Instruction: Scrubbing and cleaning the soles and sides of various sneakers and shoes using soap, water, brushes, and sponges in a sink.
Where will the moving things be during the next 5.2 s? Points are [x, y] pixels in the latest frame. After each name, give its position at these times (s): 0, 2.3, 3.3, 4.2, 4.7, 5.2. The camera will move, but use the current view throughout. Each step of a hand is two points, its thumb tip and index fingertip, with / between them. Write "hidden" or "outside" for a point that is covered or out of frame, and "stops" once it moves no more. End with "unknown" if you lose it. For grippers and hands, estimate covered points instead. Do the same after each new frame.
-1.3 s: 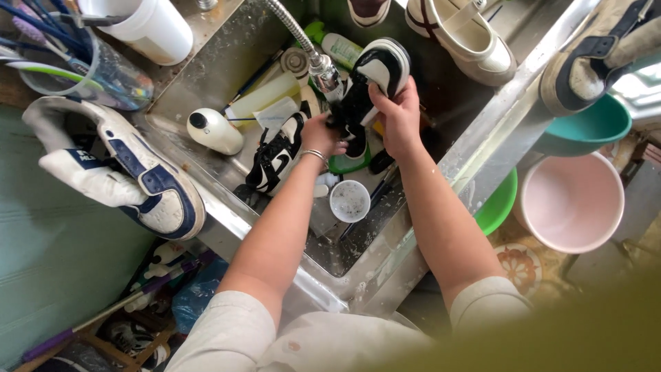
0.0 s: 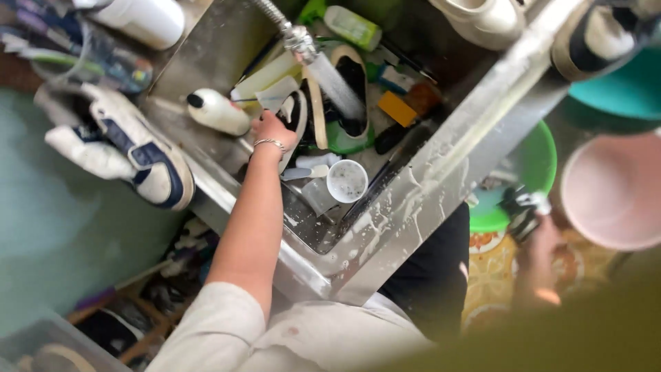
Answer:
black and white sneaker: [288, 126] [329, 93] [240, 153] [237, 177] [243, 181] [239, 183]
blue scrub brush: [396, 80] hidden [385, 78] [328, 177] [293, 236] [293, 236]
left hand: [289, 136]/[269, 119] [256, 70]/outside [282, 212]/[229, 174] [291, 207]/[233, 177] [300, 209]/[241, 180] [300, 213]/[243, 180]
right hand: [535, 208]/[537, 199] [334, 89]/[355, 75] [396, 96]/[408, 76] [337, 189]/[347, 163] [305, 239]/[299, 226] [304, 240]/[297, 227]

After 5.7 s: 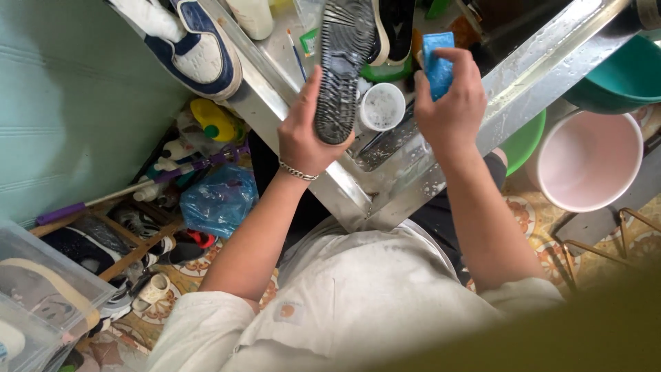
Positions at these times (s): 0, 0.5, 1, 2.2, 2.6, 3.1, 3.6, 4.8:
black and white sneaker: [343, 64] [319, 59] [326, 55] [411, 144] [419, 142] [417, 142] [415, 140] [418, 131]
blue scrub brush: [439, 64] hidden hidden [451, 97] [422, 134] [476, 89] [417, 129] [371, 160]
left hand: [351, 120]/[313, 76] [330, 115]/[286, 66] [330, 118]/[292, 71] [396, 187]/[395, 126] [394, 188]/[396, 128] [394, 188]/[396, 127] [393, 188]/[392, 129] [392, 172]/[390, 117]
right hand: [419, 74]/[435, 57] [367, 116]/[369, 110] [360, 112]/[356, 103] [442, 132]/[439, 106] [429, 135]/[426, 130] [452, 107]/[451, 107] [427, 141]/[421, 126] [373, 179]/[368, 162]

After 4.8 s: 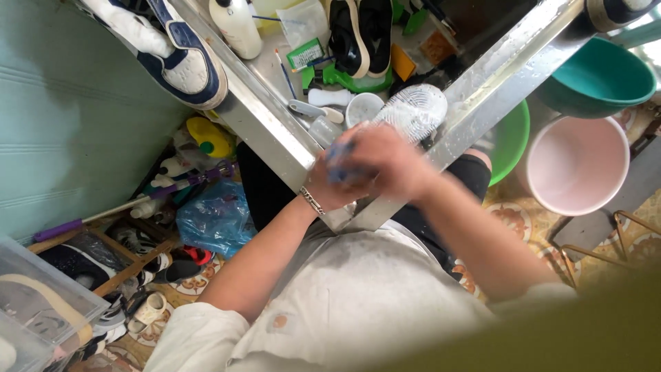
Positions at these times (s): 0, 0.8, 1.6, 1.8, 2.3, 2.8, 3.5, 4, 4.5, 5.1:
blue scrub brush: [345, 160] [370, 146] [398, 138] [382, 154] [387, 152] [367, 159] [447, 87] [404, 122] [432, 99] [418, 116]
left hand: [367, 172]/[364, 121] [375, 181]/[369, 118] [379, 181]/[372, 118] [375, 175]/[371, 119] [378, 180]/[370, 121] [374, 177]/[370, 124] stops
right hand: [347, 177]/[342, 162] [382, 165]/[373, 154] [384, 162]/[380, 144] [379, 173]/[373, 163] [378, 173]/[376, 158] [378, 179]/[369, 167] [424, 107]/[429, 95] [408, 123]/[405, 115] [417, 112]/[421, 104] [409, 121]/[412, 110]

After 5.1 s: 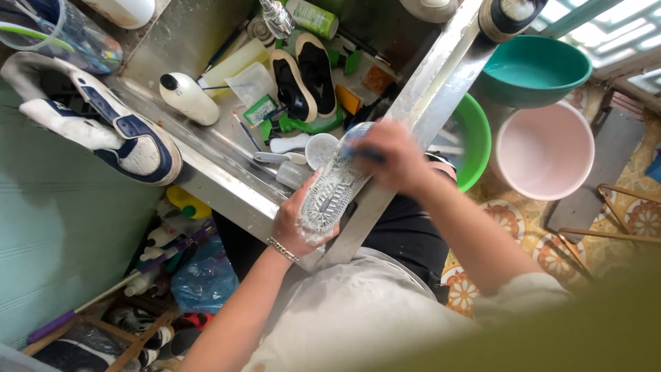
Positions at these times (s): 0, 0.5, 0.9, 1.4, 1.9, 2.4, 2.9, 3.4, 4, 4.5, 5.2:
black and white sneaker: [339, 180] [341, 181] [343, 180] [344, 179] [343, 178] [345, 175] [333, 162] [301, 183] [317, 188] [313, 187] [320, 193]
blue scrub brush: [362, 151] [384, 136] [363, 170] [354, 181] [354, 165] [338, 175] [403, 137] [340, 158] [342, 157] [322, 187] [340, 146]
left hand: [335, 218]/[320, 175] [337, 218]/[320, 174] [337, 218]/[319, 173] [339, 220]/[322, 172] [339, 222]/[324, 170] [342, 216]/[325, 169] [342, 203]/[302, 177] [274, 168]/[285, 120] [286, 144]/[317, 135] [293, 144]/[318, 133] [294, 157]/[320, 145]
right hand: [355, 157]/[355, 147] [374, 157]/[369, 147] [368, 174]/[363, 167] [355, 187]/[352, 178] [347, 187]/[338, 185] [337, 196]/[332, 185] [381, 140]/[397, 117] [312, 200]/[338, 136] [333, 176]/[334, 152] [328, 191]/[320, 178] [325, 169]/[323, 153]

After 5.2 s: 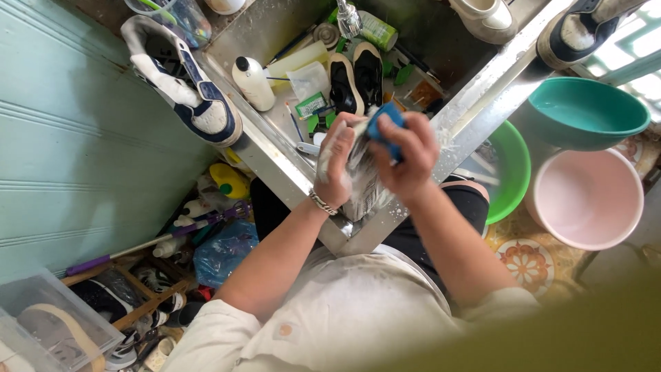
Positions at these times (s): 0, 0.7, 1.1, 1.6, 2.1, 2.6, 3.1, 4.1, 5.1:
black and white sneaker: [362, 168] [354, 159] [349, 163] [348, 158] [338, 158] [310, 192] [313, 209] stops
blue scrub brush: [387, 129] [357, 183] [379, 149] [372, 161] [360, 181] [351, 204] [355, 201] [360, 191] [368, 182]
left hand: [346, 130]/[369, 125] [340, 125]/[361, 122] [324, 124]/[343, 119] [325, 115]/[342, 111] [322, 126]/[323, 127] [305, 181]/[271, 177] [294, 204]/[262, 206] [292, 208]/[260, 212] [285, 203]/[256, 208]
right hand: [370, 148]/[371, 133] [359, 185]/[355, 173] [368, 166]/[367, 154] [363, 172]/[365, 155] [354, 187]/[354, 172] [346, 207]/[347, 195] [350, 209]/[351, 196] [354, 214]/[352, 202] [369, 193]/[364, 188]

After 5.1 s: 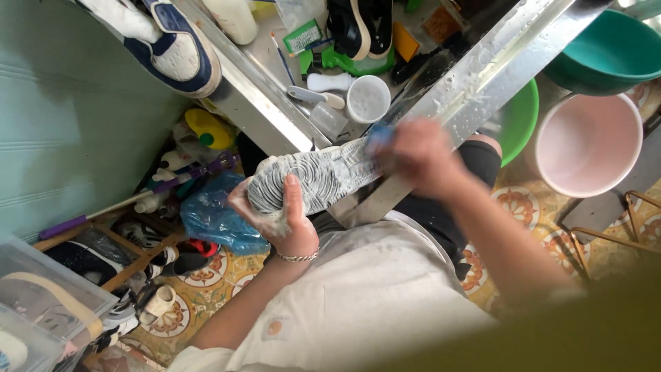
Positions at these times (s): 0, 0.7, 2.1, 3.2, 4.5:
black and white sneaker: [322, 176] [285, 180] [348, 179] [343, 182] [352, 174]
blue scrub brush: [382, 143] hidden [390, 147] [369, 183] [399, 107]
left hand: [287, 173]/[252, 178] [235, 204]/[225, 203] [323, 195]/[314, 166] [324, 196]/[313, 167] [331, 203]/[315, 167]
right hand: [383, 157]/[377, 149] [365, 110]/[366, 108] [383, 119]/[401, 133] [365, 144]/[387, 159] [384, 98]/[400, 113]

